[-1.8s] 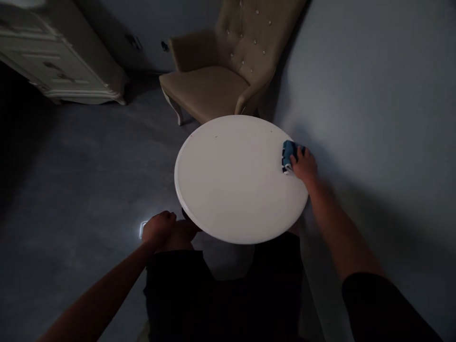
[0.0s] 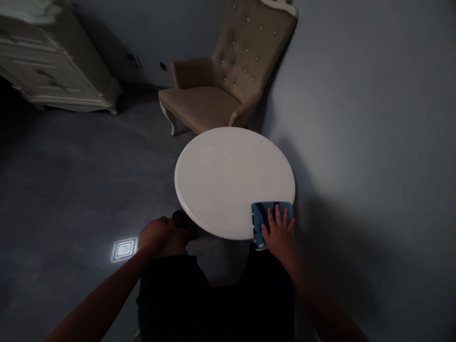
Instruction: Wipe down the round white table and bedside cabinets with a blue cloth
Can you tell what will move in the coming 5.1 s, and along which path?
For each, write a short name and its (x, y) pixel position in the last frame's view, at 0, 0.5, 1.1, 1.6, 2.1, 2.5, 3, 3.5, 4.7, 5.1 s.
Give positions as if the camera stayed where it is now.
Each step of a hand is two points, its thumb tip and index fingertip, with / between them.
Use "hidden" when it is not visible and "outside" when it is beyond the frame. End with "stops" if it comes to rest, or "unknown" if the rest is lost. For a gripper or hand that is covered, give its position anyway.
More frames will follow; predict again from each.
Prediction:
folded blue cloth: (272, 223) (269, 175) (267, 146) (268, 224) (263, 168) (262, 140) (262, 190) (255, 193) (251, 226) (248, 193)
right hand: (262, 223)/(265, 203) (254, 171)/(260, 161) (254, 141)/(261, 135) (253, 223)/(255, 204) (250, 164)/(255, 154) (251, 133)/(257, 128) (247, 191)/(251, 176) (241, 192)/(244, 178) (233, 229)/(233, 206) (233, 194)/(235, 179)

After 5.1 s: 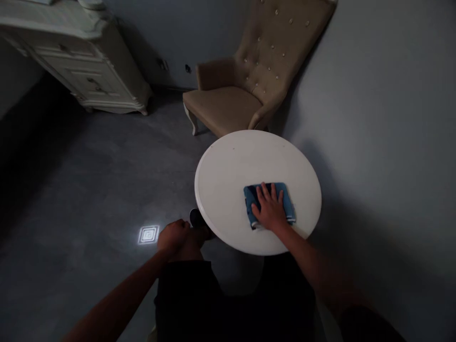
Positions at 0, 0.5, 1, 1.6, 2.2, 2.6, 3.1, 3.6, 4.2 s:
folded blue cloth: (269, 204) (270, 139) (268, 178) (263, 204) (262, 140) (260, 169) (248, 231) (252, 144) (245, 182)
right hand: (252, 203)/(256, 187) (258, 133)/(265, 126) (254, 175)/(259, 163) (243, 201)/(248, 184) (247, 132)/(256, 126) (244, 166)/(252, 153) (226, 236)/(226, 213) (237, 138)/(245, 131) (229, 181)/(235, 166)

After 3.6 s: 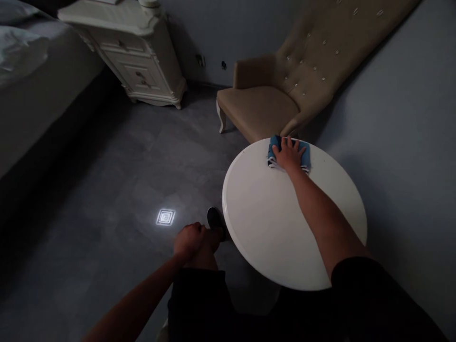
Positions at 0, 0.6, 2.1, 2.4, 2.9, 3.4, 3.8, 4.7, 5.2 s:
folded blue cloth: (289, 154) (280, 198) (264, 195) (256, 248) (265, 155) (245, 170) (253, 254) (347, 184) (294, 146)
right hand: (274, 146)/(283, 138) (262, 194)/(269, 178) (245, 192)/(252, 176) (231, 251)/(232, 224) (249, 148)/(258, 139) (226, 169)/(230, 158) (230, 268)/(227, 241) (350, 179)/(361, 179) (282, 135)/(285, 133)

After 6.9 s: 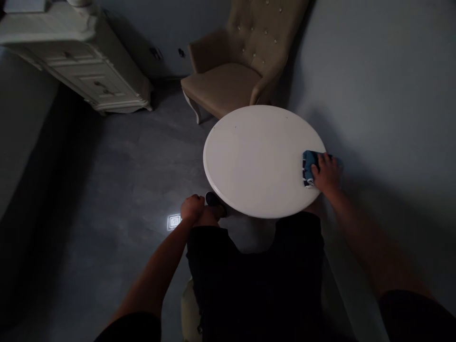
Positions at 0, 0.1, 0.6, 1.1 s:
folded blue cloth: (318, 168) (318, 175) (243, 203) (305, 195)
right hand: (314, 166)/(318, 156) (309, 171)/(314, 161) (227, 209)/(228, 190) (293, 192)/(295, 178)

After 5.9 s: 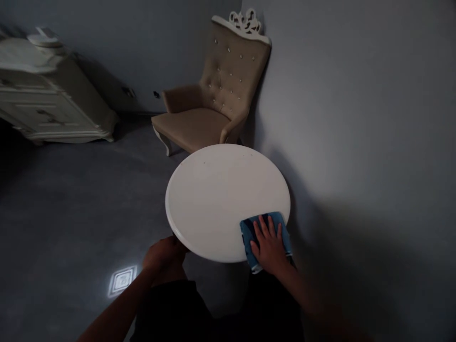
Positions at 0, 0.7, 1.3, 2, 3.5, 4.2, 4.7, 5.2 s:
folded blue cloth: (266, 239) (257, 159) (260, 182) (255, 198) (255, 234) (247, 153) (251, 169) (253, 251)
right hand: (251, 238)/(250, 221) (246, 155)/(252, 149) (248, 179)/(252, 170) (242, 196)/(244, 184) (239, 235)/(240, 215) (235, 147)/(241, 142) (238, 166)/(244, 158) (237, 254)/(235, 230)

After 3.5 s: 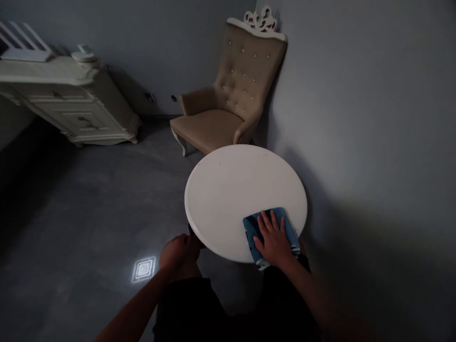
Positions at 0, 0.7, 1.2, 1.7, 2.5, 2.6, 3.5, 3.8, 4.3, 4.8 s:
folded blue cloth: (271, 236) (261, 153) (266, 170) (269, 252) (256, 151) (255, 151) (253, 227) (247, 173) (246, 152) (249, 219)
right hand: (255, 235)/(255, 216) (250, 147)/(255, 142) (253, 166)/(259, 158) (252, 254)/(251, 230) (243, 145)/(250, 141) (243, 146)/(250, 141) (235, 229)/(236, 209) (233, 171)/(239, 162) (234, 148)/(241, 142) (232, 217)/(238, 201)

